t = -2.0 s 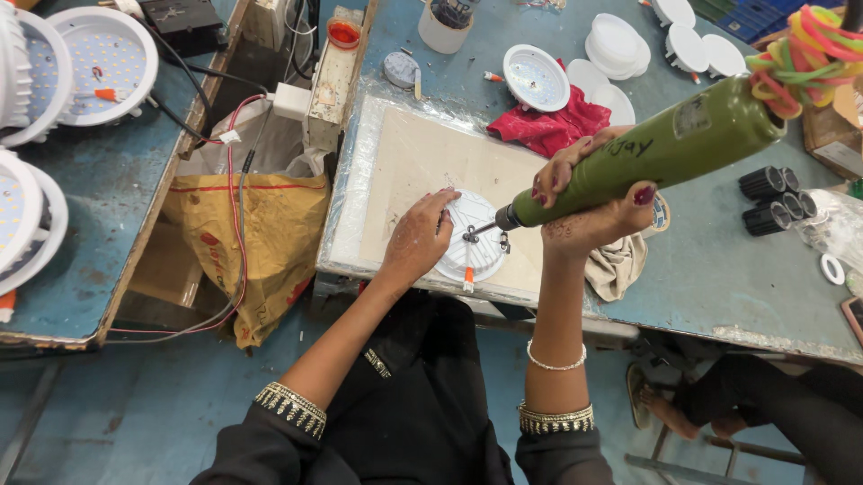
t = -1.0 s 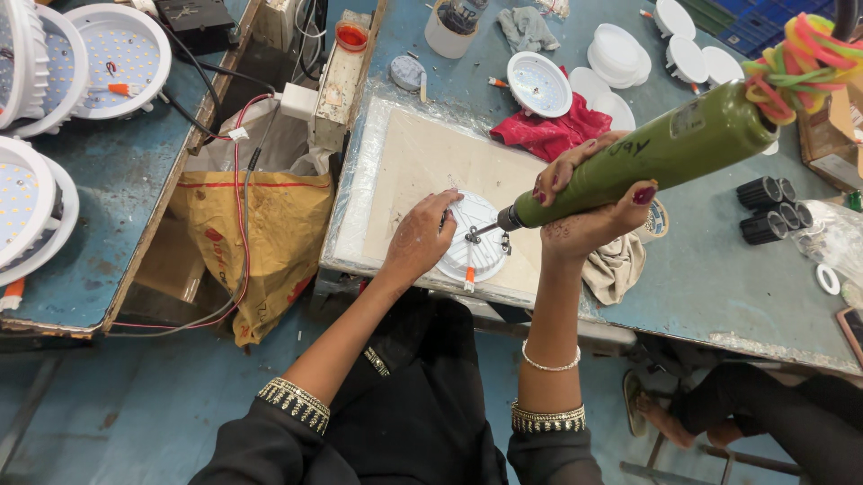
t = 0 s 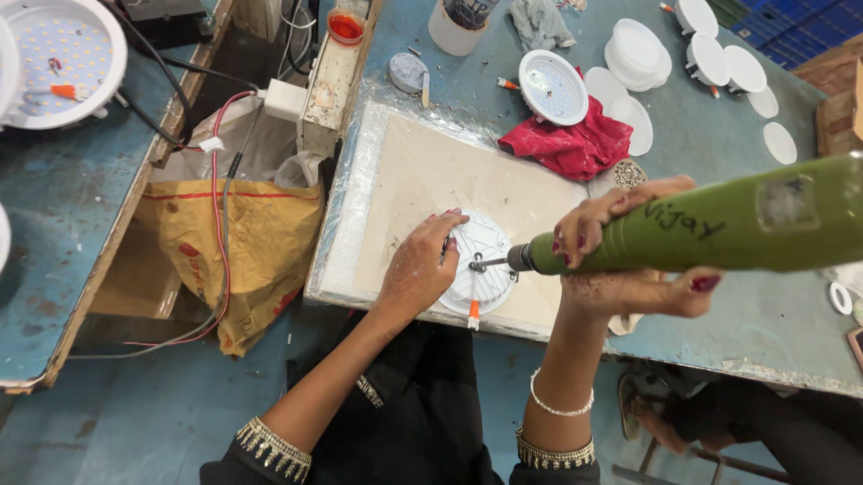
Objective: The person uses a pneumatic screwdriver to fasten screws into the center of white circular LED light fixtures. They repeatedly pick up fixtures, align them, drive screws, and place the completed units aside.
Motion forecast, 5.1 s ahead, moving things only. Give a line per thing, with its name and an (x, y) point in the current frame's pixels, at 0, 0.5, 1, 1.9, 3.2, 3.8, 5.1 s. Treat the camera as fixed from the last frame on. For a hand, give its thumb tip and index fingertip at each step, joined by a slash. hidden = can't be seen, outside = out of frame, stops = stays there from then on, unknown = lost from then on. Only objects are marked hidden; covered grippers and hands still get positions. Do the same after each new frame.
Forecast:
green pneumatic screwdriver: (688, 226) (717, 214) (698, 209) (699, 196) (709, 223) (719, 238) (690, 232)
right hand: (729, 284)/(632, 216) (730, 257)/(651, 199) (711, 247)/(636, 195) (729, 238)/(643, 190) (707, 257)/(657, 197) (646, 216)/(661, 207) (735, 276)/(651, 203)

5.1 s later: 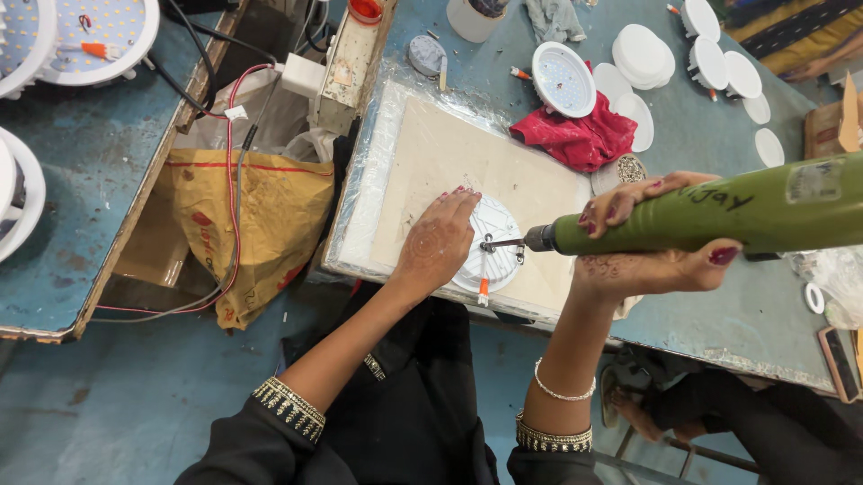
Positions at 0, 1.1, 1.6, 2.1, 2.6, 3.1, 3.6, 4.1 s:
green pneumatic screwdriver: (708, 216) (714, 188) (746, 215) (740, 213) (732, 209) (718, 222) (725, 199) (792, 85)
white round LED fixture: (480, 244) (483, 241) (484, 242) (480, 241) (482, 241) (478, 241) (485, 256) (515, 280)
left hand: (468, 225)/(474, 196) (466, 219)/(475, 193) (467, 222)/(474, 198) (468, 219)/(473, 191) (469, 219)/(475, 192) (465, 209)/(475, 193) (462, 246)/(477, 218) (518, 281)/(533, 276)
right hand: (748, 258)/(672, 187) (721, 204)/(655, 157) (741, 219)/(672, 174) (730, 222)/(666, 175) (722, 225)/(657, 178) (729, 245)/(637, 198) (735, 201)/(652, 160) (733, 215)/(702, 185)

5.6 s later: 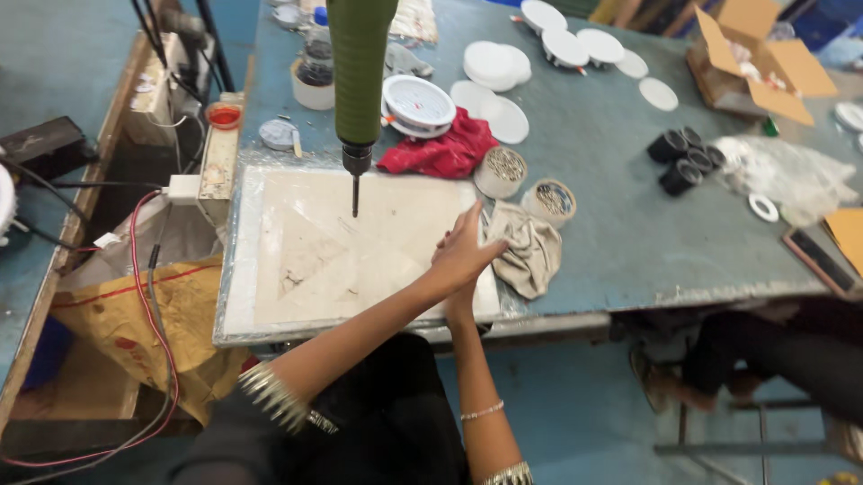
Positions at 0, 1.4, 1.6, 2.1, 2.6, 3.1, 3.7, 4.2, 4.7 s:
green pneumatic screwdriver: (360, 61) (360, 61) (360, 61) (360, 61) (360, 61) (360, 61) (360, 61) (353, 141) (383, 137)
white round LED fixture: hidden outside outside (228, 311) (355, 276) (363, 266) (357, 282) (355, 277) (349, 273)
small black cable clamp: hidden hidden hidden (228, 344) (363, 267) (363, 256) (368, 274) stops
left hand: (501, 240)/(475, 201) outside outside (127, 367)/(200, 346) (308, 272)/(351, 289) (318, 245)/(331, 264) (343, 324)/(295, 261) (367, 306)/(341, 241) (357, 284)/(352, 263)
right hand: (460, 241)/(452, 238) (454, 243)/(447, 258) (456, 247)/(449, 259) (454, 248)/(447, 257) (444, 250)/(437, 263) (442, 248)/(434, 262) (396, 58)/(392, 77) (398, 89)/(360, 92) (421, 153)/(381, 155)

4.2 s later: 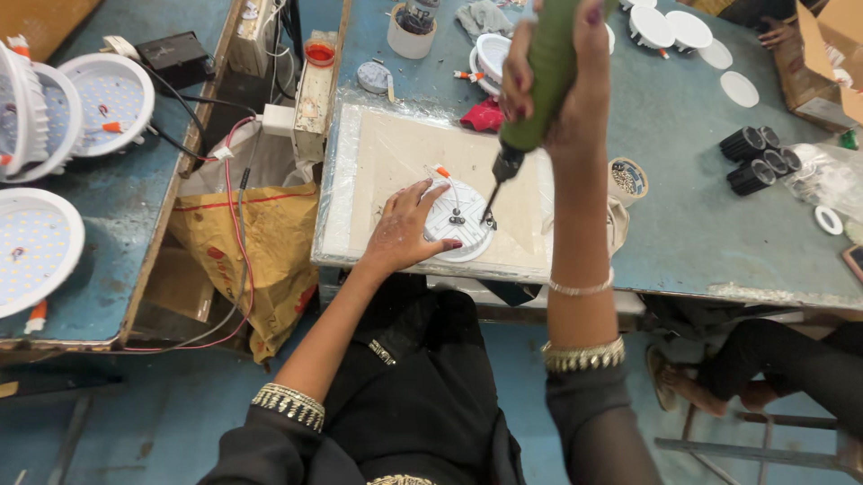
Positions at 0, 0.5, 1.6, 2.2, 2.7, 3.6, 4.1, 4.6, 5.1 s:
green pneumatic screwdriver: (546, 74) (503, 55) (507, 98) (543, 139) (618, 169) (738, 186) (660, 222) (593, 237) (596, 250)
left hand: (459, 249)/(442, 184) (453, 227)/(448, 207) (456, 226)/(454, 211) (464, 219)/(459, 222) (466, 226)/(467, 213) (450, 128)/(451, 121) (462, 93)/(460, 92) (609, 147)/(613, 144) (632, 189)/(637, 190)
right hand: (593, 30)/(540, 31) (592, 97)/(532, 99) (565, 107)/(520, 95) (651, 82)/(575, 81) (659, 134)/(586, 133) (662, 221)/(587, 206) (665, 254)/(586, 242) (660, 266)/(596, 278) (662, 275)/(599, 278)

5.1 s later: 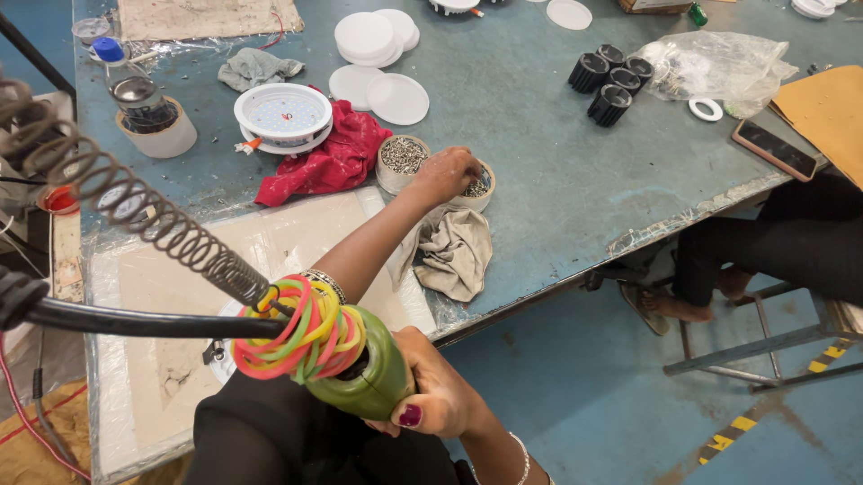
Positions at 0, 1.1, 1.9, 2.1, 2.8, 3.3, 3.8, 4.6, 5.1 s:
green pneumatic screwdriver: (361, 366) (351, 387) (167, 472) (151, 456) (183, 406) (189, 240) (201, 221) (191, 225) (183, 233)
white round LED fixture: (222, 357) (222, 357) (222, 357) (222, 357) (222, 357) (252, 359) (263, 345) stops
left hand: (469, 179)/(475, 177) (331, 230)/(340, 215) (234, 456)/(197, 441) (233, 456)/(193, 439) (251, 434)/(210, 411) (256, 363)/(234, 340) (269, 356)/(262, 344) (268, 353)/(261, 336) (242, 353)/(243, 335)
right hand: (400, 414)/(371, 409) (376, 461)/(332, 409) outside/(154, 451) outside/(150, 444) outside/(178, 402) (203, 289)/(189, 259) (206, 255)/(189, 236) (200, 276)/(185, 247) (192, 278)/(176, 251)

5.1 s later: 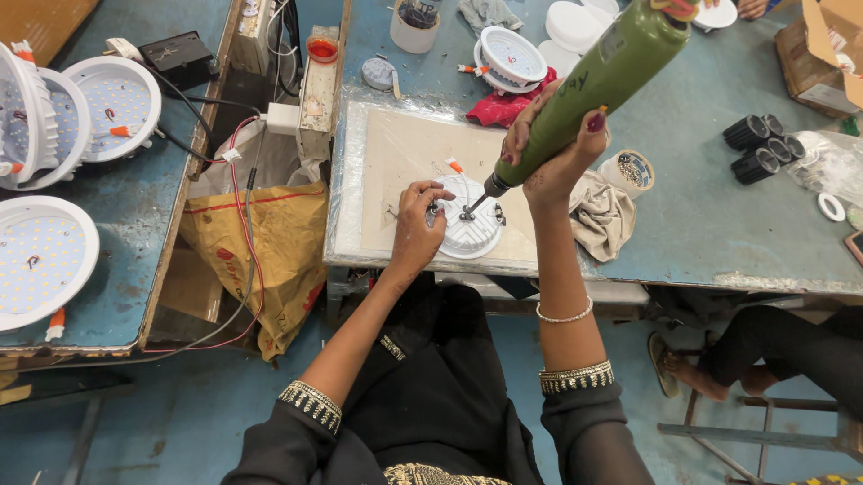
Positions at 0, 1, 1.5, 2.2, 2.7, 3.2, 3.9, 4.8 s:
green pneumatic screwdriver: (593, 88) (587, 88) (602, 71) (588, 81) (586, 83) (601, 76) (589, 82) (545, 61)
small black cable clamp: (467, 217) (466, 217) (464, 213) (465, 215) (464, 214) (464, 214) (462, 212) (416, 186)
left hand: (442, 213)/(450, 200) (456, 222)/(457, 207) (462, 221)/(458, 214) (463, 223)/(457, 213) (462, 222)/(456, 213) (464, 222)/(458, 215) (462, 221)/(456, 213) (414, 192)/(409, 181)
right hand: (603, 113)/(545, 102) (591, 113)/(537, 100) (614, 95)/(554, 84) (594, 106)/(540, 98) (585, 101)/(537, 104) (605, 96)/(555, 89) (593, 103)/(544, 95) (584, 1)/(530, 29)

